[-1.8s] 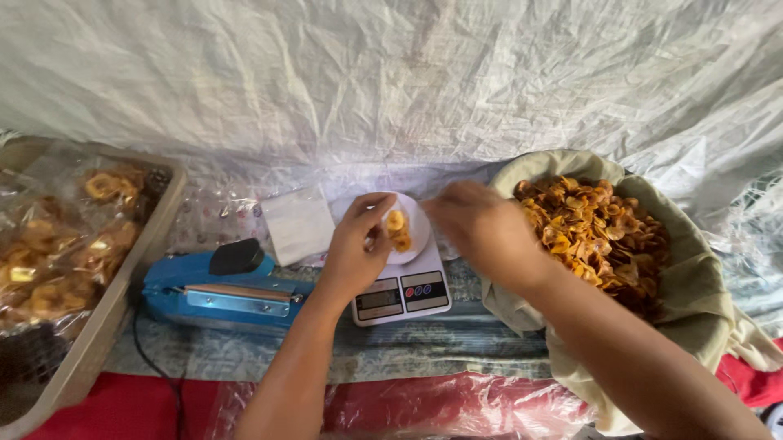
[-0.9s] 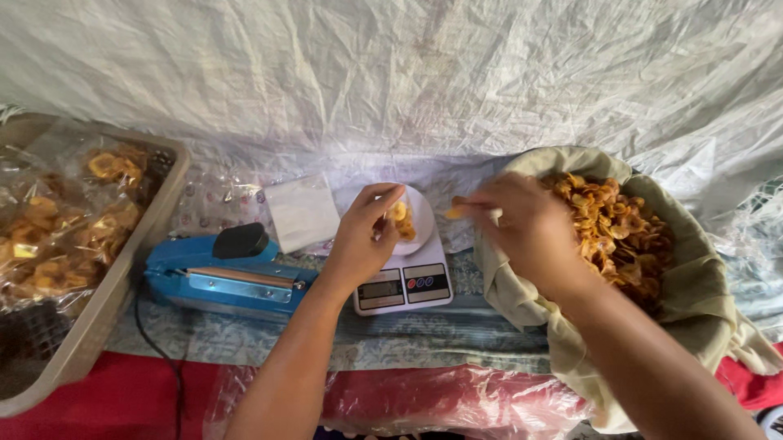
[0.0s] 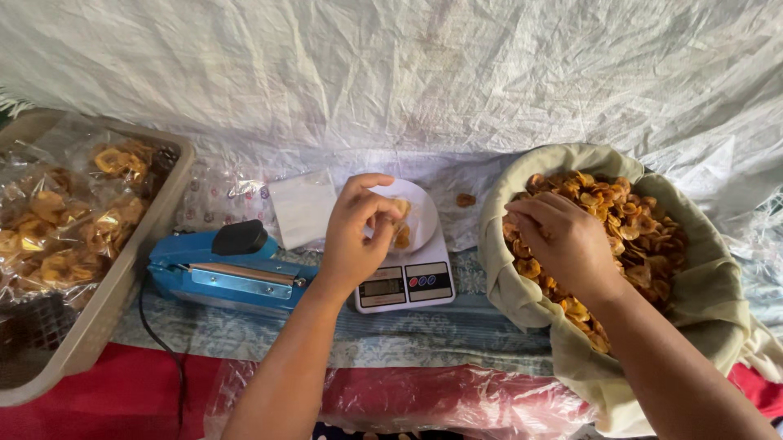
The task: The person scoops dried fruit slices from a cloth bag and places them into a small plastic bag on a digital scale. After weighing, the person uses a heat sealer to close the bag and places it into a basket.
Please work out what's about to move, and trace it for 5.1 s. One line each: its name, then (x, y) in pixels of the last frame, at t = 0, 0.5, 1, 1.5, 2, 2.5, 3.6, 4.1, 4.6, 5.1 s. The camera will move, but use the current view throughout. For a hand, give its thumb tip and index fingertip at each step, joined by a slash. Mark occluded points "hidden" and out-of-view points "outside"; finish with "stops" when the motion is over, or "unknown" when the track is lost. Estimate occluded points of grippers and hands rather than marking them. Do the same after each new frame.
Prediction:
small clear plastic bag of dried fruit slices: (400, 224) (400, 222) (404, 224) (403, 224) (401, 221) (401, 221) (424, 218) (446, 230) (453, 232) (478, 229)
left hand: (388, 215)/(393, 214) (395, 220)/(398, 220) (389, 209)/(398, 205) (383, 205)/(390, 194) (381, 210)/(390, 208) (398, 223)/(404, 224) (386, 235)/(387, 219) (404, 234)/(404, 216) (419, 230)/(416, 210) (461, 252)/(473, 226)
right hand: (512, 220)/(512, 208) (575, 202)/(568, 183) (599, 247)/(607, 238) (462, 298)/(460, 293) (470, 243)/(460, 231) (481, 248)/(468, 234) (460, 227)/(466, 225) (480, 217)/(482, 218) (486, 217)/(485, 211) (478, 211)/(491, 207)

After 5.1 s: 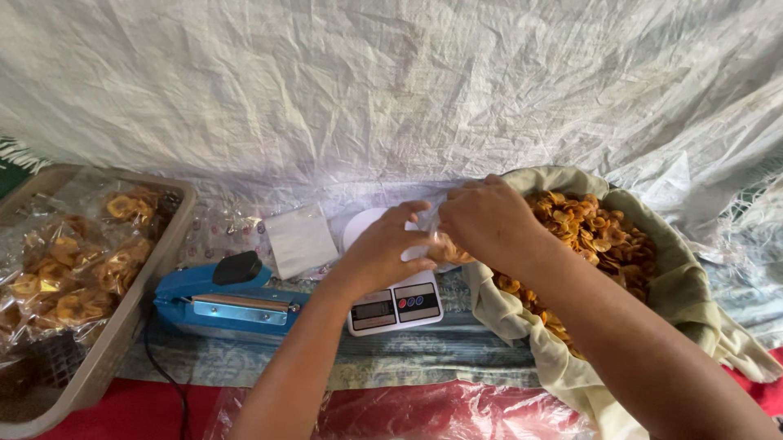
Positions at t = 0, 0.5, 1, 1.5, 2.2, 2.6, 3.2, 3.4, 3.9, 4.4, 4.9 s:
small clear plastic bag of dried fruit slices: (445, 248) (427, 248) (421, 245) (406, 203) (384, 221) (389, 228) (386, 238) (387, 238) (385, 240) (378, 236) (373, 240)
left hand: (432, 270)/(441, 246) (414, 255)/(403, 247) (414, 239)/(403, 227) (386, 177)/(382, 161) (361, 206)/(373, 207) (365, 212)/(377, 211) (365, 214)/(377, 215) (367, 216)/(377, 214) (360, 210)/(366, 210) (360, 203)/(367, 204) (347, 214)/(353, 216)
right hand: (444, 232)/(456, 228) (454, 237)/(459, 226) (461, 227)/(460, 219) (438, 204)/(453, 172) (408, 212)/(401, 207) (414, 210)/(402, 211) (416, 212)/(404, 211) (413, 215)/(404, 210) (415, 213)/(399, 213) (411, 201)/(396, 202) (404, 208)/(386, 210)

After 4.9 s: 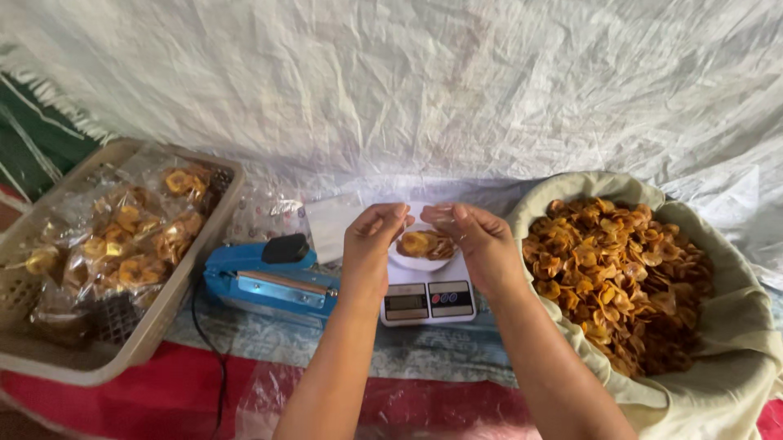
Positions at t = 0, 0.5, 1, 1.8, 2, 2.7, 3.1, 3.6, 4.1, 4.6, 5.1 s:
small clear plastic bag of dried fruit slices: (425, 240) (335, 263) (267, 297) (257, 295) (257, 298) (254, 299) (254, 297) (248, 301) (252, 296) (261, 294) (264, 297)
left hand: (400, 212)/(406, 213) (316, 311)/(311, 285) (250, 313)/(258, 294) (271, 308)/(251, 296) (275, 307)/(246, 290) (285, 313)/(242, 293) (288, 315)/(235, 293) stops
right hand: (460, 210)/(441, 210) (342, 234)/(330, 228) (290, 318)/(265, 309) (278, 321)/(253, 278) (282, 327)/(257, 282) (267, 325)/(242, 281) (262, 318)/(239, 275) (262, 315)/(239, 278) (277, 317)/(255, 275) (299, 318)/(278, 281) (307, 319)/(286, 287)

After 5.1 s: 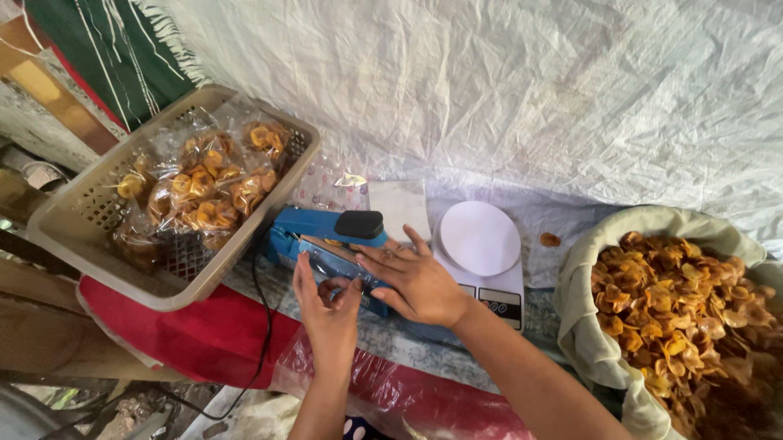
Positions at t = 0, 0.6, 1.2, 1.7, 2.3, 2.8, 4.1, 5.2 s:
small clear plastic bag of dried fruit slices: (338, 262) (336, 254) (346, 235) stops
left hand: (360, 282)/(306, 250) (358, 280)/(303, 247) (357, 281)/(304, 247) (346, 276)/(318, 254) (345, 277)/(309, 250) (346, 279)/(309, 251) (351, 274)/(313, 248) (342, 268)/(347, 280)
right hand: (375, 294)/(360, 257) (362, 253)/(352, 229) (381, 272)/(366, 249) (377, 274)/(365, 252) (378, 272)/(366, 251) (377, 272)/(365, 251) (375, 278)/(354, 251) (373, 276)/(363, 256)

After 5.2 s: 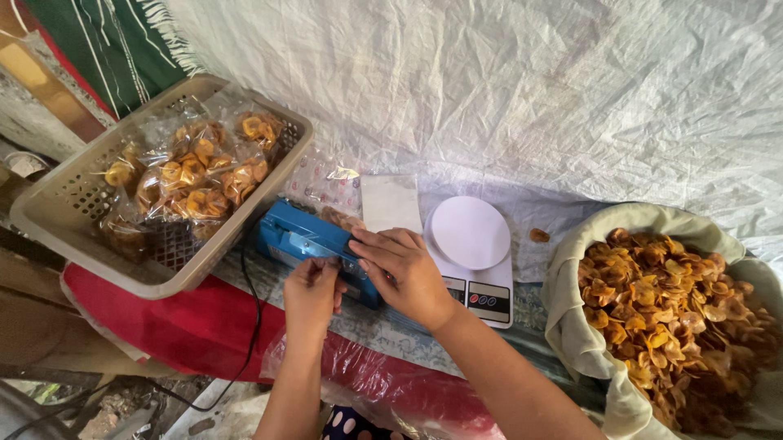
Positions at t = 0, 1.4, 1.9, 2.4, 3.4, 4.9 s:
small clear plastic bag of dried fruit slices: (338, 226) (379, 243) (499, 251) (502, 232) (225, 121) (259, 132)
left hand: (333, 258)/(338, 269) (377, 256)/(382, 264) (517, 207)/(505, 189) (508, 218)/(515, 209) (240, 122)/(217, 97) (404, 203)/(403, 208)
right hand: (362, 265)/(353, 245) (400, 234)/(391, 187) (516, 248)/(506, 236) (516, 225)/(504, 211) (465, 231)/(465, 225) (414, 236)/(412, 217)

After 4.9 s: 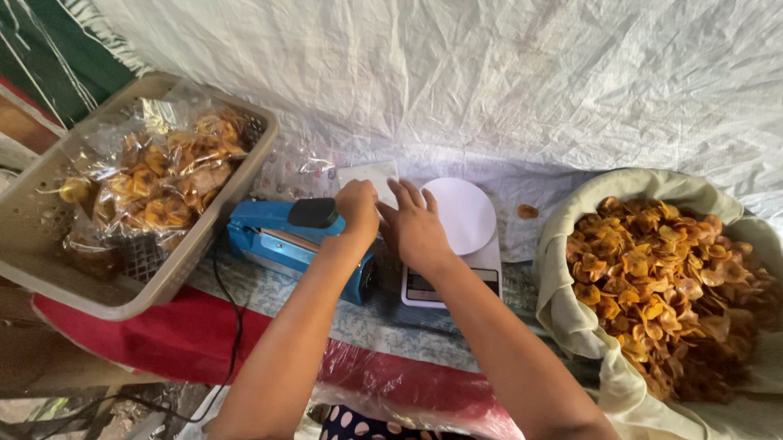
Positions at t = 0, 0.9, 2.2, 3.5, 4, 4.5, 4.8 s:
small clear plastic bag: (373, 196) (513, 217) (525, 209) (607, 263) stops
left hand: (374, 191)/(373, 196) (476, 215)/(485, 215) (502, 212)/(493, 214) (596, 257)/(616, 252) (591, 286)/(609, 261) (587, 279)/(611, 245) (587, 279)/(614, 247)
right hand: (384, 224)/(380, 205) (561, 207)/(554, 201) (561, 230)/(590, 210) (710, 311)/(709, 303) (632, 282)/(626, 267) (692, 288)/(674, 258) (717, 351)/(707, 323)

